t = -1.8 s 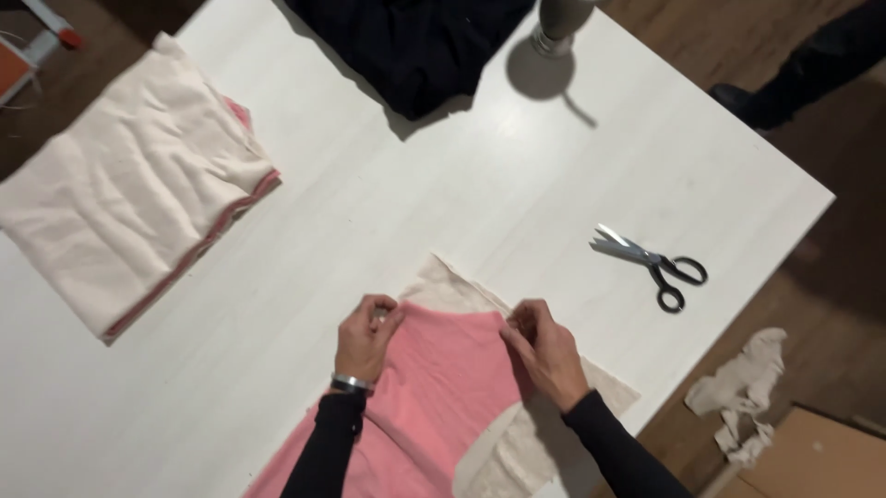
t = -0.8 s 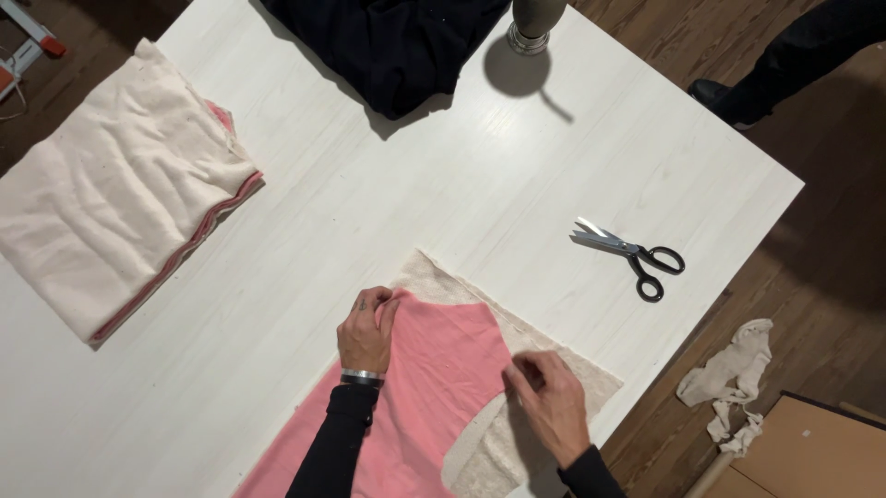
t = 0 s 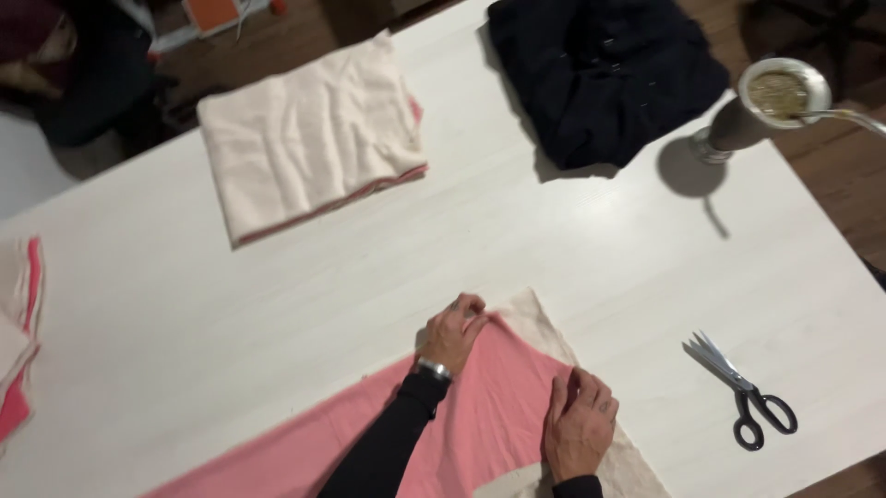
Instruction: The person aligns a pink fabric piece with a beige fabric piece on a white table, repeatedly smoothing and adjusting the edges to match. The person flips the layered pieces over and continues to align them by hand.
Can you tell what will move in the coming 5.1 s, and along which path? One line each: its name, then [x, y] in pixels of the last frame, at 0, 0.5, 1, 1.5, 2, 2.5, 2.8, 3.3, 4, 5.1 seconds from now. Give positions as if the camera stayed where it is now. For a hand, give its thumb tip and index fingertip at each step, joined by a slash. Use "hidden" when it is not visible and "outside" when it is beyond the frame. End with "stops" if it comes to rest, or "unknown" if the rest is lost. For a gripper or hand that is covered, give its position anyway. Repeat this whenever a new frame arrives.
pink cut fabric piece: [436, 450] [325, 467] [288, 489] [297, 485] [306, 481] [307, 477] [306, 477] [310, 478] [343, 494] [337, 497]
left hand: [485, 313]/[477, 303] [484, 311]/[474, 294] [423, 356]/[411, 341] [414, 342]/[407, 345] [415, 342]/[405, 343] [432, 341]/[409, 333] [434, 340]/[419, 337] [435, 336]/[423, 338] [363, 402]/[353, 403] [348, 389]/[333, 399]
right hand: [557, 377]/[574, 368] [507, 352]/[510, 324] [482, 341]/[493, 302] [485, 335]/[488, 298] [480, 329]/[475, 297] [484, 298]/[488, 289] [478, 294]/[483, 293] [490, 313]/[491, 296] [433, 363]/[444, 317] [345, 414]/[345, 361]

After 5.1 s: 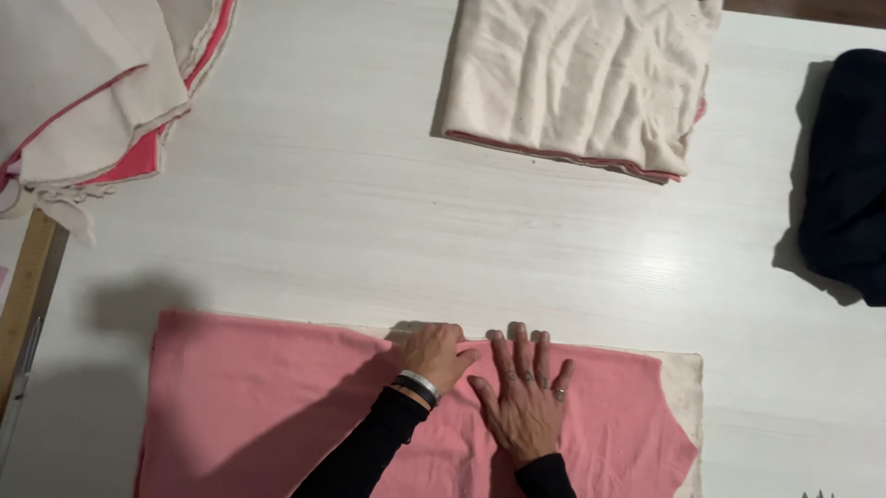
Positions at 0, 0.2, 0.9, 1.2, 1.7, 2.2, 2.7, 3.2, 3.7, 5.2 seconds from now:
pink cut fabric piece: [422, 443] [402, 432] [380, 415] [445, 423] [440, 418] [336, 416] [336, 418] [313, 407] [370, 388] [352, 408]
left hand: [477, 353]/[453, 351] [421, 369]/[399, 361] [362, 344]/[341, 349] [365, 338]/[345, 346] [362, 330]/[341, 339] [253, 342]/[247, 336] [249, 322]/[231, 327] [222, 326]/[209, 321] [196, 320]/[192, 307] [164, 458]/[148, 440]
right hand: [473, 378]/[501, 332] [465, 383]/[497, 329] [446, 383]/[483, 325] [329, 390]/[373, 337] [337, 385]/[393, 340] [355, 374]/[405, 335] [367, 359]/[363, 326] [343, 346]/[340, 316] [245, 400]/[266, 338] [510, 477]/[530, 482]

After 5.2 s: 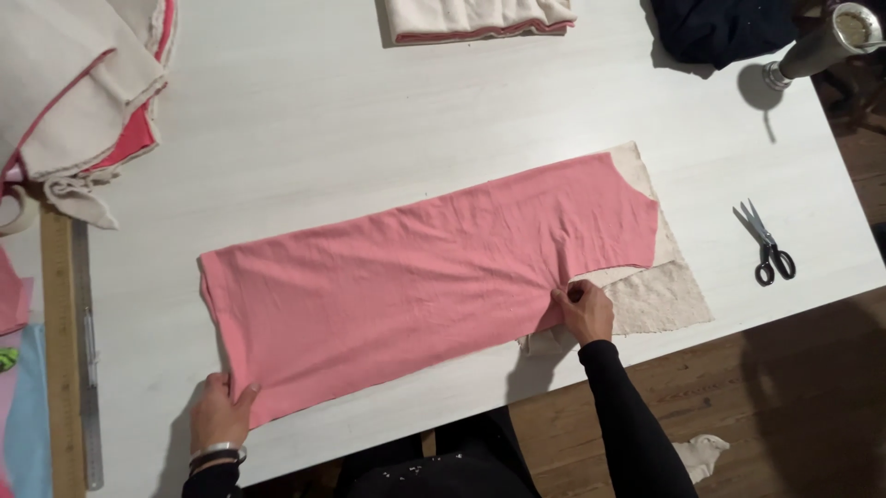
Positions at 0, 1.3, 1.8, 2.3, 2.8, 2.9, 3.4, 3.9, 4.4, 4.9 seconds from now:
pink cut fabric piece: [415, 284] [493, 299] [491, 302] [467, 296] [469, 270] [473, 266] [476, 272] [470, 274] [492, 285] [491, 277]
left hand: [256, 382]/[231, 377] [458, 289]/[440, 253] [405, 362]/[402, 339] [466, 377]/[474, 362] [451, 384]/[458, 366] [447, 374]/[455, 363] [451, 339]/[448, 334] [459, 361]/[456, 351] [486, 391]/[499, 380] [572, 362]/[570, 348]
right hand: [554, 291]/[568, 294] [524, 270]/[522, 232] [619, 293]/[629, 276] [487, 410]/[493, 390] [476, 413]/[464, 400] [474, 434]/[463, 421] [463, 438]/[452, 415] [452, 406]/[464, 379] [570, 402]/[580, 395] [592, 376]/[613, 363]

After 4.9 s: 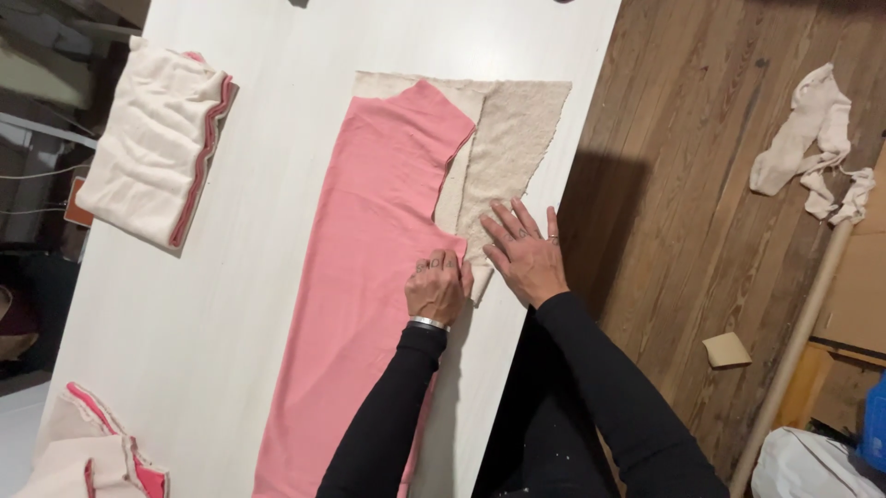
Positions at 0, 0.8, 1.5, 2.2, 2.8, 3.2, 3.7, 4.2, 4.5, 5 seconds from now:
pink cut fabric piece: [367, 297] [366, 287] [353, 326] [353, 326] [335, 303] [323, 281] [308, 260] [292, 265] [318, 298] [318, 298]
left hand: [465, 262]/[450, 259] [432, 253]/[430, 258] [373, 446]/[335, 415] [363, 470]/[327, 464] [307, 323]/[287, 306] [349, 112]/[348, 85] [374, 83]/[367, 70] [349, 84]/[348, 67] [375, 212]/[349, 190] [326, 457]/[289, 469]
right hand: [485, 249]/[485, 218] [487, 250]/[485, 220] [481, 252]/[472, 216] [392, 143]/[365, 115] [394, 80]/[404, 67] [396, 89]/[411, 69] [393, 89]/[399, 62] [401, 81]/[397, 53] [402, 142]/[375, 116] [419, 144]/[388, 111]

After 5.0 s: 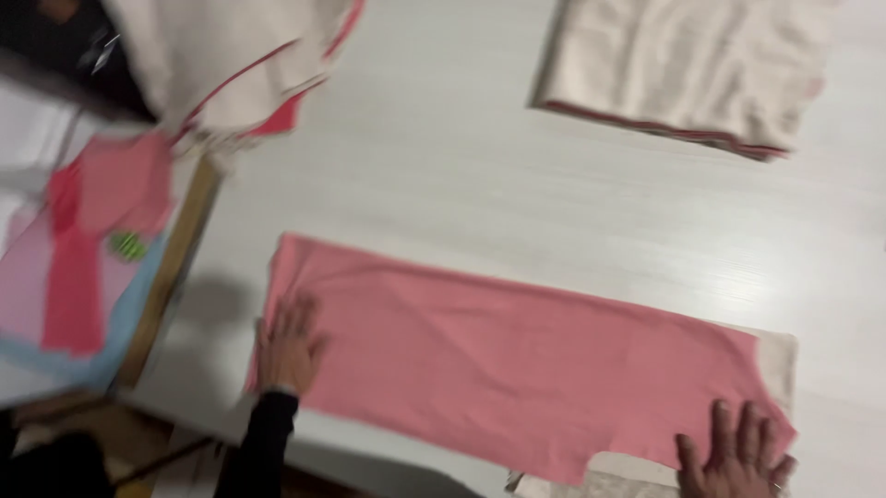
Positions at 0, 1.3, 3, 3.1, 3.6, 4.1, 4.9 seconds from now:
pink cut fabric piece: [505, 367] [466, 281] [252, 269] [241, 267] [246, 249] [250, 255] [295, 335]
beige fabric piece: [630, 477] [667, 401] [471, 328] [424, 321] [405, 296] [398, 303] [379, 325]
left hand: [331, 339]/[314, 300] [247, 182]/[256, 167] [237, 342]/[252, 333] [241, 331]/[245, 323] [261, 324]/[249, 325] [251, 326]/[241, 322] [294, 273]/[287, 246]
right hand: [679, 439]/[720, 402] [831, 309]/[828, 289] [551, 422]/[545, 378] [488, 410]/[483, 364] [308, 359]/[293, 339] [300, 376]/[297, 336] [348, 251]/[346, 225]

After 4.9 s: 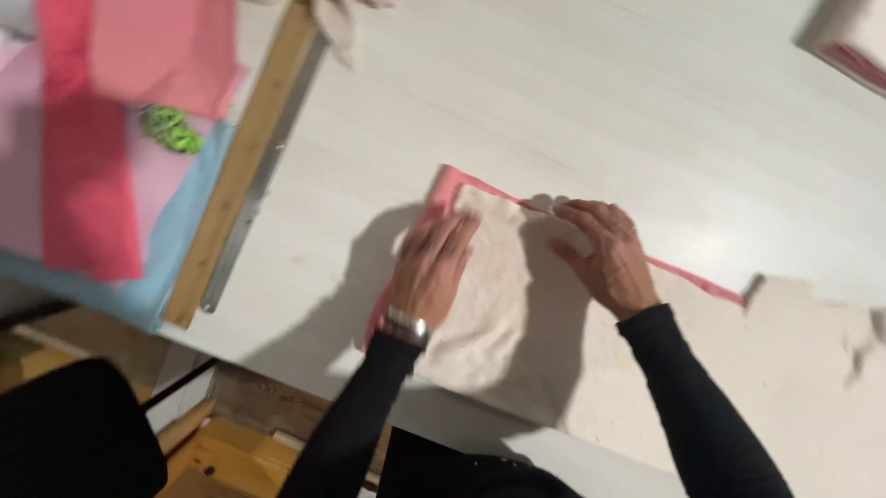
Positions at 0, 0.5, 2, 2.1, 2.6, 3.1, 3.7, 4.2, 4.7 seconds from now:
beige fabric piece: [609, 353] [692, 353] [667, 401] [661, 410] [665, 424] [675, 422] [737, 445] [747, 447] [740, 438]
left hand: [467, 254]/[468, 220] [500, 227]/[509, 217] [411, 458]/[412, 444] [400, 472]/[399, 462] [403, 460]/[408, 446] [438, 428]/[438, 414] [526, 293]/[524, 280] [523, 284]/[516, 281] [490, 271]/[480, 272]
right hand: [554, 245]/[560, 212] [853, 299]/[858, 278] outside outside outside outside outside outside outside

